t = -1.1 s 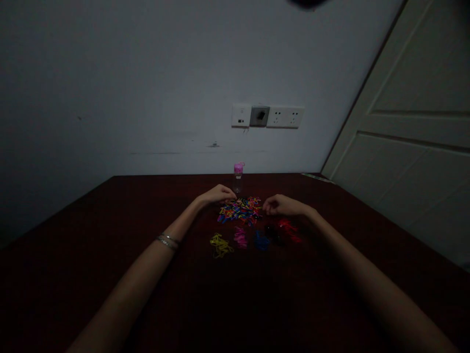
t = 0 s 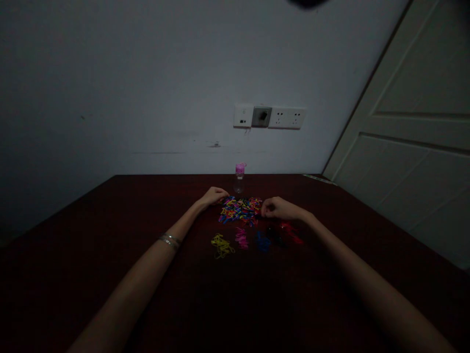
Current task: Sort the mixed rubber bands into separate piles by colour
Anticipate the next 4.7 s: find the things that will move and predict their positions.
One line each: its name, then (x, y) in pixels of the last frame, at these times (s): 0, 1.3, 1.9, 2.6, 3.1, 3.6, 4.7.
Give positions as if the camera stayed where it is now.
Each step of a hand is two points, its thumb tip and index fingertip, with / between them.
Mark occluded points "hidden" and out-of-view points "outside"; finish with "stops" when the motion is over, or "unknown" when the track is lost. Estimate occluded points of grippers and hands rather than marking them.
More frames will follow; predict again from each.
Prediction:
black rubber band: (262, 216) (272, 223) hidden hidden hidden hidden hidden
pink rubber band: hidden hidden (245, 211) (244, 225) hidden hidden hidden
red rubber band: hidden hidden hidden hidden hidden (258, 205) (267, 208)
left hand: (229, 195)/(230, 197) (229, 195)/(230, 198) (242, 210)/(244, 211) (245, 224)/(244, 223) (240, 217)/(243, 218) (249, 206)/(249, 207) (248, 215)/(249, 214)
right hand: (268, 216)/(263, 217) (279, 221)/(274, 224) (273, 222)/(268, 219) (272, 218)/(268, 218) (273, 216)/(268, 218) (262, 208)/(258, 207) (273, 210)/(269, 212)

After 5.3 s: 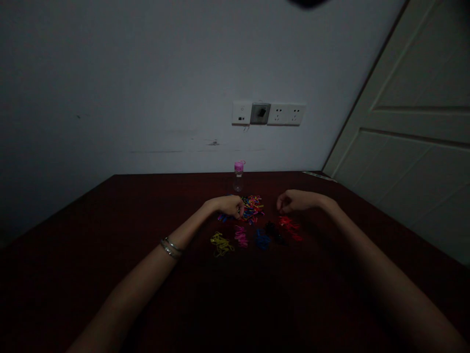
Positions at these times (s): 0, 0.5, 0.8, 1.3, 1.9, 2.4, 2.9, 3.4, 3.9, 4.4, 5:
pink rubber band: hidden hidden hidden (256, 217) (262, 213) (244, 231) hidden hidden hidden hidden hidden
red rubber band: hidden hidden hidden hidden hidden hidden (246, 215) (282, 223) hidden hidden hidden
red rubber band: hidden hidden hidden hidden hidden hidden hidden hidden hidden (255, 221) (271, 210)
left hand: (238, 219)/(241, 219) (237, 219)/(241, 220) (236, 218)/(240, 219) (234, 210)/(238, 212) (234, 210)/(239, 213) (233, 210)/(238, 213) (242, 215)/(246, 218) (281, 220)/(283, 222) (257, 197)/(260, 196) (215, 188)/(218, 187) (216, 188)/(219, 188)
right hand: (285, 213)/(280, 213) (266, 218)/(257, 220) (266, 219)/(257, 220) (264, 218)/(260, 220) (266, 213)/(262, 216) (251, 233)/(245, 234) (272, 197)/(268, 199) (278, 191)/(275, 191) (280, 200)/(274, 202) (264, 224)/(256, 223) (279, 211)/(271, 211)

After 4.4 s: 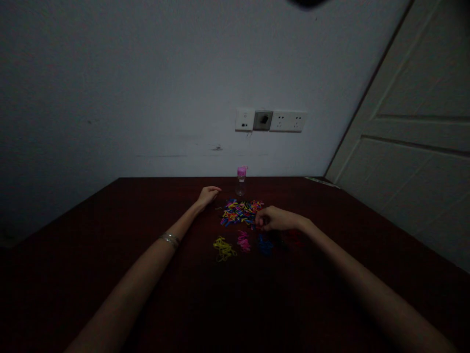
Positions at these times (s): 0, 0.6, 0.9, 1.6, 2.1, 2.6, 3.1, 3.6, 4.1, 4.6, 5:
red rubber band: (257, 226) (273, 216) (280, 217) hidden hidden hidden hidden hidden hidden hidden hidden
pink rubber band: hidden hidden hidden hidden (221, 218) (238, 230) hidden hidden hidden hidden hidden
left hand: (218, 193)/(221, 191) (219, 193)/(222, 192) (223, 196)/(224, 197) (222, 225)/(221, 223) (218, 219)/(220, 222) (232, 230)/(237, 233) (237, 226)/(242, 227) (235, 221)/(240, 223) (234, 219)/(239, 222) (246, 224)/(250, 224) (248, 228)/(255, 228)
right hand: (266, 229)/(258, 228) (281, 217)/(273, 216) (290, 216)/(279, 215) (283, 217)/(276, 217) (283, 217)/(275, 217) (270, 224)/(263, 225) (259, 228)/(257, 228) (263, 226)/(259, 229) (263, 226)/(259, 229) (283, 226)/(278, 228) (275, 228)/(270, 226)

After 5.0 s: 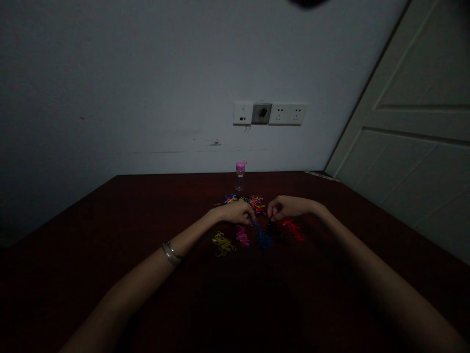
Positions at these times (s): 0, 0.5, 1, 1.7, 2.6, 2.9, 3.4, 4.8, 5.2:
left hand: (248, 223)/(255, 223) (251, 222)/(254, 223) (244, 217)/(247, 220) (243, 218)/(246, 221) (247, 228)/(254, 235) (243, 222)/(249, 228) (235, 201)/(239, 203) (224, 198)/(227, 199) (223, 197)/(227, 198)
right hand: (276, 222)/(270, 220) (273, 219)/(267, 222) (269, 220)/(263, 222) (268, 219)/(263, 222) (273, 228)/(267, 231) (270, 222)/(263, 225) (260, 224)/(257, 226) (260, 227)/(257, 225) (266, 221)/(263, 223)

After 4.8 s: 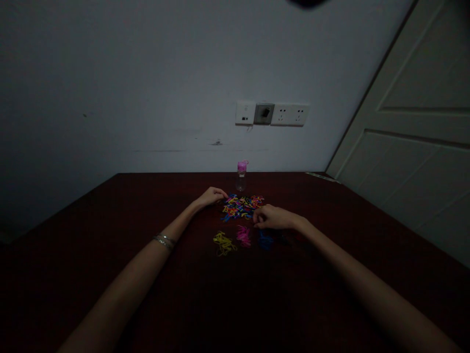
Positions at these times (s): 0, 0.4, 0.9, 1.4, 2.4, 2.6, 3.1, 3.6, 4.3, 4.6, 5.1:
pink rubber band: hidden hidden hidden hidden hidden hidden (263, 205) (254, 207) (253, 210) (251, 218) hidden
left hand: (224, 197)/(228, 198) (223, 196)/(228, 198) (221, 194)/(225, 195) (221, 195)/(225, 196) (219, 190)/(222, 189) (217, 190)/(221, 188) (219, 187)/(223, 186) (251, 208)/(254, 205) (251, 208)/(252, 208) (245, 201)/(246, 202) (246, 203)/(246, 204)
right hand: (260, 227)/(257, 226) (266, 221)/(263, 223) (278, 223)/(267, 224) (279, 229)/(270, 235) (272, 213)/(266, 209) (268, 215)/(262, 208) (272, 209)/(263, 203) (261, 213)/(253, 205) (260, 216)/(253, 206) (256, 221)/(250, 211) (262, 214)/(254, 206)

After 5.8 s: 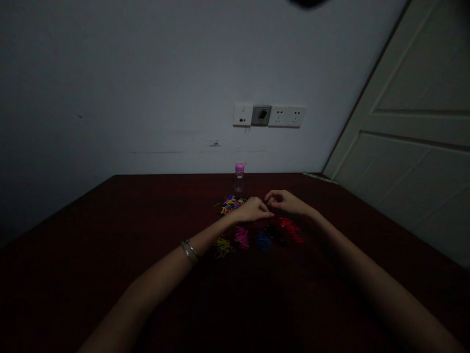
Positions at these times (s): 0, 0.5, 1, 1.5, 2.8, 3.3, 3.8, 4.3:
red rubber band: hidden hidden (262, 206) (280, 209) hidden hidden hidden hidden
yellow rubber band: hidden hidden hidden (216, 205) (221, 233) hidden hidden hidden
red rubber band: hidden hidden hidden hidden hidden (255, 221) (279, 216) hidden
left hand: (273, 216)/(266, 221) (230, 189)/(228, 197) (226, 190)/(226, 196) (216, 205)/(216, 205) (223, 230)/(221, 228) (230, 209)/(226, 213) (224, 200)/(226, 202) (223, 209)/(224, 210)
right hand: (271, 205)/(266, 203) (266, 213)/(262, 211) (268, 210)/(262, 207) (285, 209)/(281, 207) (259, 222)/(256, 222) (260, 220)/(258, 222) (284, 214)/(281, 216) (290, 212)/(288, 214)

